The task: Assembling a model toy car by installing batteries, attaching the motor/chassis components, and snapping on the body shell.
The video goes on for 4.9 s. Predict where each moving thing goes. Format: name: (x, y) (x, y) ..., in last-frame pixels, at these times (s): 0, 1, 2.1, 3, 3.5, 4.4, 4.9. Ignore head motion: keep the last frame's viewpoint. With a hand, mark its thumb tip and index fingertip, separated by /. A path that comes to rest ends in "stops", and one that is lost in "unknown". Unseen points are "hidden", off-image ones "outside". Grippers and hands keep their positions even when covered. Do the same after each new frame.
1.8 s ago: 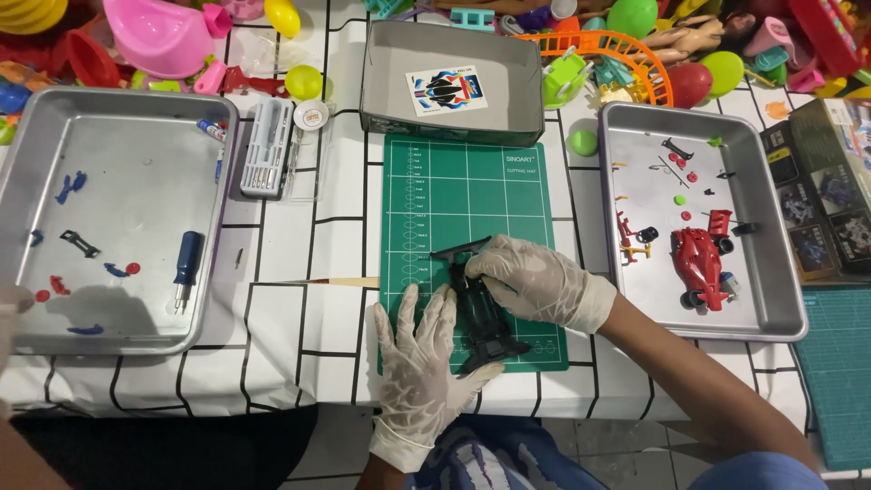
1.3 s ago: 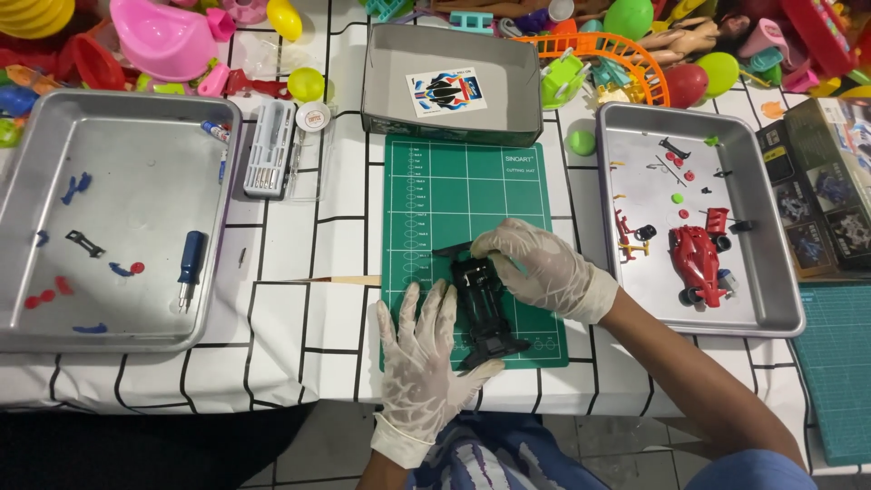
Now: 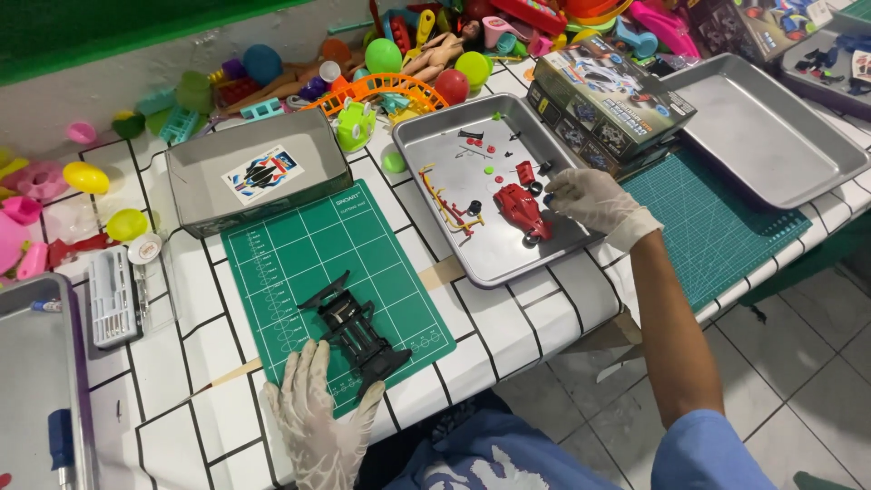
small silver and blue motor: (550, 200) (385, 369) (326, 309) (334, 311) (344, 307) stops
left hand: (383, 384)/(324, 346) (389, 371)/(365, 370) (350, 343)/(316, 304) (340, 337)/(321, 302) (335, 337)/(316, 300) (349, 295)/(333, 269) (357, 299)/(340, 276)
right hand: (550, 207)/(545, 189) (403, 356)/(381, 349) (336, 311)/(331, 311) (341, 314)/(334, 308) (365, 282)/(350, 275) (563, 270)/(553, 248) (577, 198)/(567, 181)

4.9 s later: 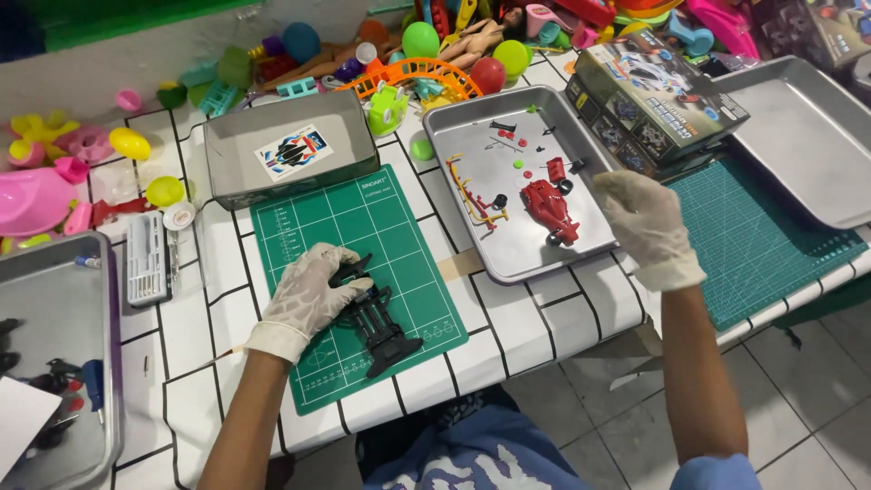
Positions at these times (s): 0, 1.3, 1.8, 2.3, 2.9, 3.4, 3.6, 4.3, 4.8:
right hand: (604, 199)/(595, 181) (539, 142)/(528, 136) (485, 147)/(474, 144) (466, 192)/(461, 186) (385, 321)/(383, 321) (388, 326)/(381, 315) (391, 321)/(379, 307) (403, 309)/(387, 304) (409, 316)/(387, 305)

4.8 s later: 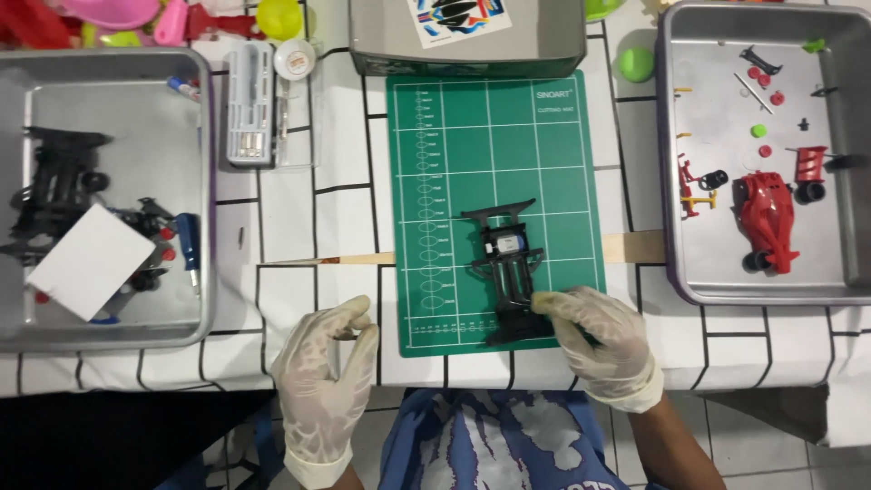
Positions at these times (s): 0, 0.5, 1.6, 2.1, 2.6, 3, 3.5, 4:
blue and white AA battery: (184, 87) (184, 87) (184, 87) (184, 87) (184, 87) (155, 93) (112, 102) (520, 390)
left hand: (367, 327)/(361, 303) (233, 412)/(214, 395) (85, 310)/(20, 286) (46, 288)/(27, 281) (106, 238)/(63, 212) (156, 117)/(182, 83) (118, 116)/(92, 109) (502, 396)/(489, 390)
right hand: (561, 303)/(554, 295) (550, 317)/(545, 303) (562, 291)/(553, 274) (572, 273)/(562, 256) (573, 293)/(560, 277) (573, 296)/(563, 279) (579, 298)/(568, 288) (604, 369)/(607, 341)

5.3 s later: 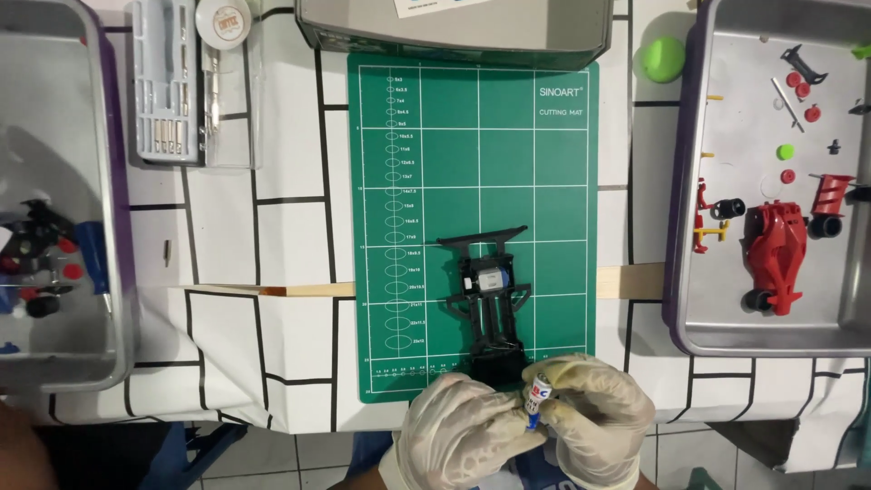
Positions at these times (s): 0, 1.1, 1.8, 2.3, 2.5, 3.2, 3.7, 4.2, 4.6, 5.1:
blue and white AA battery: (535, 404) (507, 312) (500, 313) stops
left hand: (540, 444)/(525, 413) (515, 366)/(483, 341) (513, 365)/(481, 336) (517, 370)/(479, 336) (514, 368)/(475, 339) (514, 367)/(473, 341) (500, 358)/(469, 343) (505, 363)/(470, 343) (501, 358)/(468, 343) (514, 370)/(472, 345)
right hand: (544, 406)/(559, 376) (507, 312)/(517, 295) (498, 309)/(503, 290) (498, 314)/(501, 290) (494, 316)/(497, 293) (485, 321)/(491, 292) (491, 316)/(480, 302) (492, 314)/(491, 301) (491, 312)/(483, 298) (501, 308)/(491, 306)

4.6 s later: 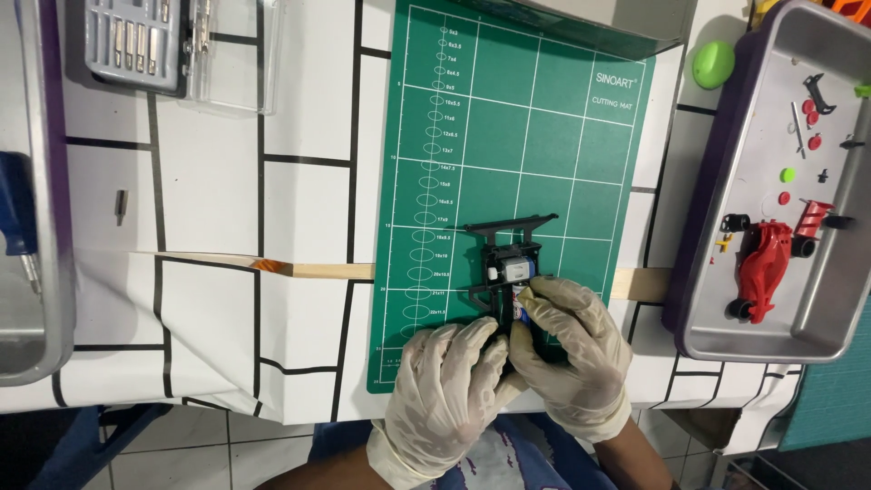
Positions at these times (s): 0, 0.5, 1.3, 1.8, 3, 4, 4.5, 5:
black toy car chassis: (509, 289) (509, 289) (509, 289) (509, 289) (509, 289) (509, 289) (509, 289) (511, 319)
blue and white AA battery: hidden hidden outside hidden (418, 471) (510, 315) (512, 315) (529, 371)
left hand: (532, 361)/(501, 344) (538, 372)/(507, 347) (54, 171)/(50, 168) outside (405, 451)/(411, 396) (500, 398)/(492, 346) (500, 395)/(494, 347) (505, 342)/(522, 311)
right hand: (524, 312)/(523, 298) (543, 311)/(538, 309) (595, 345)/(596, 333) (593, 356)/(590, 341) (621, 396)/(627, 389) (516, 369)/(518, 344) (518, 350)/(515, 335) (558, 398)/(572, 381)

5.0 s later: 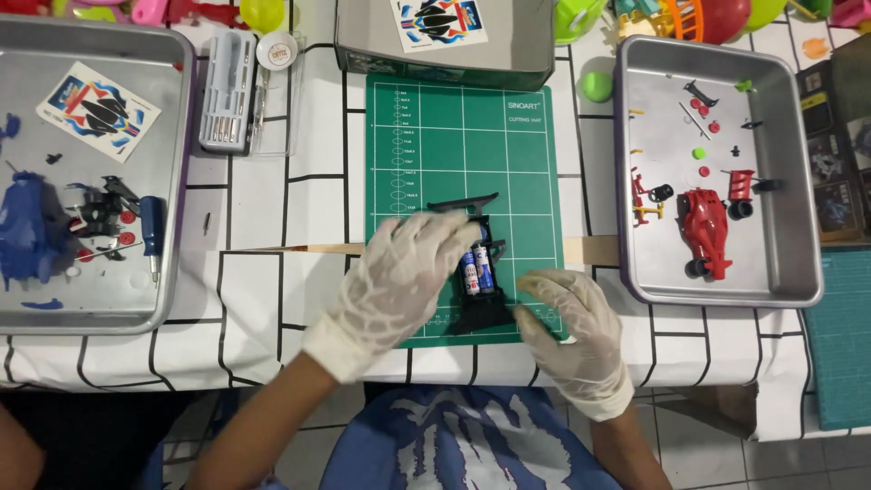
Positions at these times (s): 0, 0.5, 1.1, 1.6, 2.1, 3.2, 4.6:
black toy car chassis: (474, 268) (460, 272) (484, 293) (475, 278) (460, 279) (409, 301) (455, 290)
blue and white AA battery: (485, 268) (466, 266) (480, 283) (470, 280) (457, 280) (399, 293) (446, 273)
blue and white AA battery: (470, 272) (471, 290) (507, 285) (496, 253) (483, 250) (437, 294) (464, 287)
left hand: (455, 262)/(470, 245) (447, 275)/(442, 240) (475, 321)/(453, 276) (485, 294)/(456, 257) (471, 290)/(437, 257) (438, 303)/(417, 274) (472, 293)/(466, 281)
right hand: (505, 304)/(510, 285) (497, 331)/(534, 279) (545, 275)/(551, 253) (499, 270)/(512, 238) (491, 260)/(500, 246) (708, 285)/outside (553, 194)/(538, 161)

